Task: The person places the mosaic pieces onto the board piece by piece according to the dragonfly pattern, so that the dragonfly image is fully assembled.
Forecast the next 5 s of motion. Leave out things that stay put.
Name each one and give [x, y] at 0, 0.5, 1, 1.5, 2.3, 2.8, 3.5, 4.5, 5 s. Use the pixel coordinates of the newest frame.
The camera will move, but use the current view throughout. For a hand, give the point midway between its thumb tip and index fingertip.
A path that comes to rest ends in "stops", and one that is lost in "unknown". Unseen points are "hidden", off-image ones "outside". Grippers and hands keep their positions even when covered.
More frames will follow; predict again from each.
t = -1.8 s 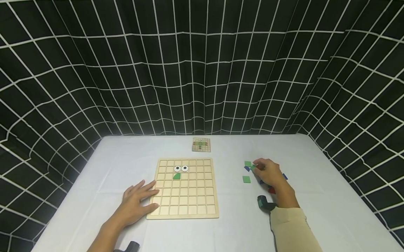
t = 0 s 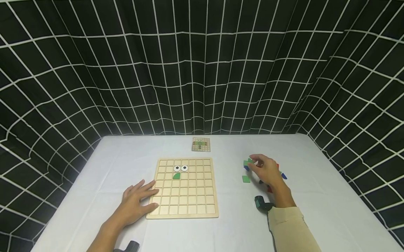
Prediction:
green quarter-circle mosaic piece: [250, 161] [237, 162] [221, 161] [200, 159] [188, 167] [186, 174] [184, 176] stops
right hand: [253, 161] [239, 162] [222, 161] [201, 160] [189, 168] [187, 174] [189, 176] [194, 163] [211, 157]

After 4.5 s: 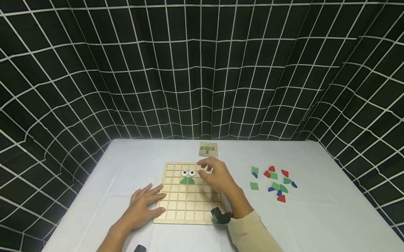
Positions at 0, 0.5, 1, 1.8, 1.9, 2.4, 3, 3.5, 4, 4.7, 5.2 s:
right hand: [202, 168] [220, 162] [246, 164] [283, 170] [286, 172] [295, 179] [291, 187] [289, 188] [291, 187] stops

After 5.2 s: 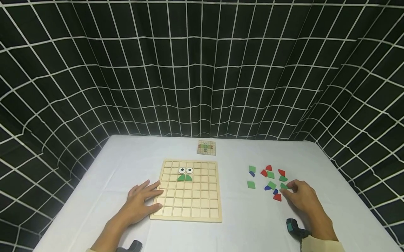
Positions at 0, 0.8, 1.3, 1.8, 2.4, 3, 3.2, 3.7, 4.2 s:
green quarter-circle mosaic piece: [283, 186] [278, 179] [258, 174] [237, 171] [207, 175] [184, 178] [181, 179] [181, 183] [181, 184]
right hand: [289, 189] [284, 182] [263, 177] [242, 174] [212, 178] [188, 181] [185, 182] [185, 184] [185, 186]

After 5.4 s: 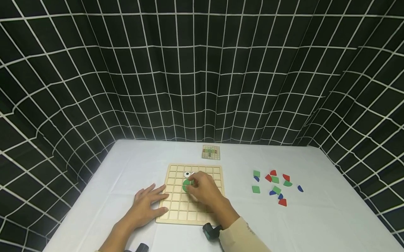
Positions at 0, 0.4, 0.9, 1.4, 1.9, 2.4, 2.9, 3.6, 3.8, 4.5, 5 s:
right hand: [191, 184] [204, 173] [236, 168] [263, 166] [281, 166] [291, 176] [292, 184] [289, 185] stops

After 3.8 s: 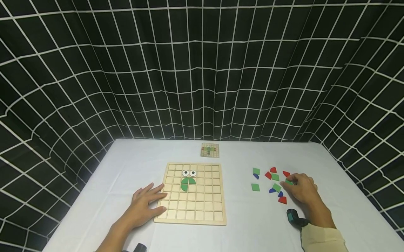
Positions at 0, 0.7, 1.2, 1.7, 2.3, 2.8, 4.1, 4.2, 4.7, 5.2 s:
green quarter-circle mosaic piece: [289, 182] [287, 182] [288, 182] [288, 182] [286, 180] [278, 173] [227, 174] [221, 175] [202, 180] [192, 184]
right hand: [289, 182] [287, 182] [287, 182] [288, 183] [287, 181] [278, 173] [227, 175] [222, 175] [202, 180] [192, 183]

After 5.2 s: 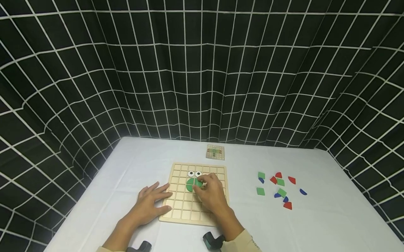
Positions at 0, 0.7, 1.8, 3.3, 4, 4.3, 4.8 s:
right hand: [198, 183] [199, 187] [203, 186] [256, 176] [263, 188] [264, 190] [264, 191]

